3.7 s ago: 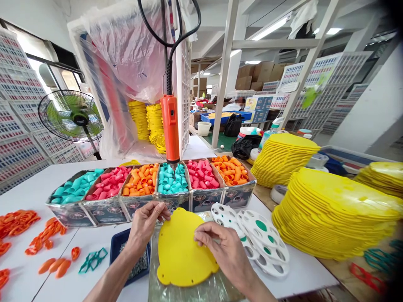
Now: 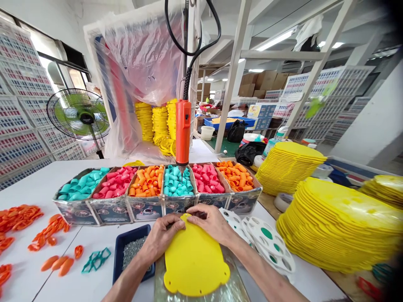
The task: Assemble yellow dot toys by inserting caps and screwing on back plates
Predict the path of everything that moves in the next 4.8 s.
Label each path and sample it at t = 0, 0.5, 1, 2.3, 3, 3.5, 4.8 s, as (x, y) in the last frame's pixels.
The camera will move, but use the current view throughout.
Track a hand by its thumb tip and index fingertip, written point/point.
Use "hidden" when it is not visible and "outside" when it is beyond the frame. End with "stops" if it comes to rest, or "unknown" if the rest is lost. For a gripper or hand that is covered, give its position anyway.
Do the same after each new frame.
orange electric screwdriver: (183, 133) (183, 133) hidden (189, 164) (191, 165) stops
right hand: (189, 217)/(186, 214) (193, 166)/(200, 151) unknown

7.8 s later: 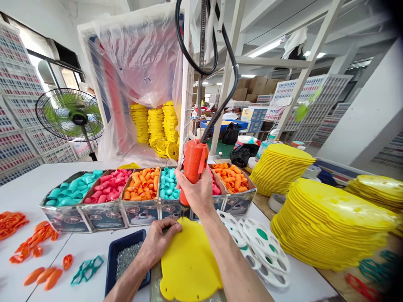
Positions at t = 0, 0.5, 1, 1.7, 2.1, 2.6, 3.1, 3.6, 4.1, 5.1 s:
orange electric screwdriver: (192, 170) (197, 172) (197, 172) (195, 174) (197, 175) (194, 176) (200, 174) stops

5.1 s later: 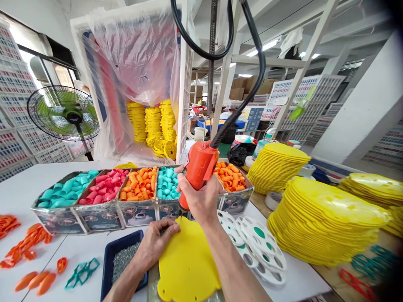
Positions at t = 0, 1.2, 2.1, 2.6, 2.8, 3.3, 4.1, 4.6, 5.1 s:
orange electric screwdriver: (198, 173) (199, 167) (220, 174) (210, 182) (210, 184) (210, 182) (222, 175) (221, 182) (224, 181)
yellow plastic back plate: (187, 263) (189, 263) (193, 270) (193, 270) (193, 270) (193, 270) (194, 267) stops
left hand: (179, 224)/(178, 236) (176, 220)/(176, 229) (188, 255)/(187, 277) (188, 259)/(186, 285) (188, 259)/(187, 284) (189, 259)/(188, 279) (201, 258)/(204, 278) (202, 259)/(205, 281) (202, 258)/(206, 281)
right hand: (179, 176)/(181, 171) (181, 169)/(186, 162) (193, 169)/(199, 159) (184, 181)/(190, 169) (184, 182)/(189, 169) (184, 180)/(190, 167) (204, 174)/(207, 166) (203, 182)/(205, 175) unknown

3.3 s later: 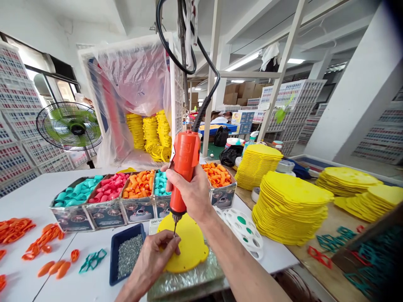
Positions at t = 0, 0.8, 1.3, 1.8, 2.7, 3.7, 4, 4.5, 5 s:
orange electric screwdriver: (183, 172) (199, 170) (200, 176) (199, 174) (198, 169) (198, 171) (202, 172) (210, 188) (212, 192)
left hand: (179, 237)/(179, 252) (187, 235)/(190, 249) (189, 237)/(191, 252) (190, 236)/(192, 252) (188, 226)/(191, 239) (190, 233)/(194, 242) (189, 231)/(195, 238) (192, 237)/(197, 241) (192, 238)/(197, 241)
right hand: (166, 171)/(171, 164) (185, 170)/(189, 165) (186, 177)/(188, 172) unknown

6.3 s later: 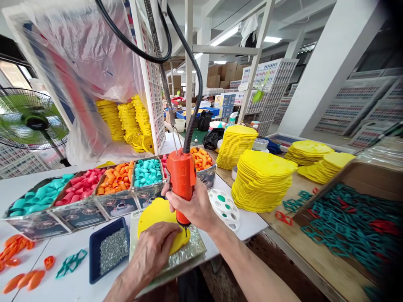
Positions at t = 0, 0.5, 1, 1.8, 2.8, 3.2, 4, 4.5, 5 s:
orange electric screwdriver: (181, 185) (177, 166) (179, 168) (171, 159) (169, 160) (168, 160) (166, 158) (166, 160) (163, 162)
left hand: (176, 231)/(183, 234) (173, 225)/(177, 230) (170, 214)/(170, 220) (173, 221)/(174, 221) (172, 226)/(174, 223) (172, 227)/(174, 224) (169, 226)/(171, 222) stops
right hand: (164, 196)/(168, 184) (159, 173)/(163, 159) (161, 174)/(165, 161) (152, 163)/(157, 151) (150, 163)/(155, 151) (149, 164)/(154, 152) (147, 160)/(154, 150) (147, 162)/(153, 152) (144, 164)/(151, 155)

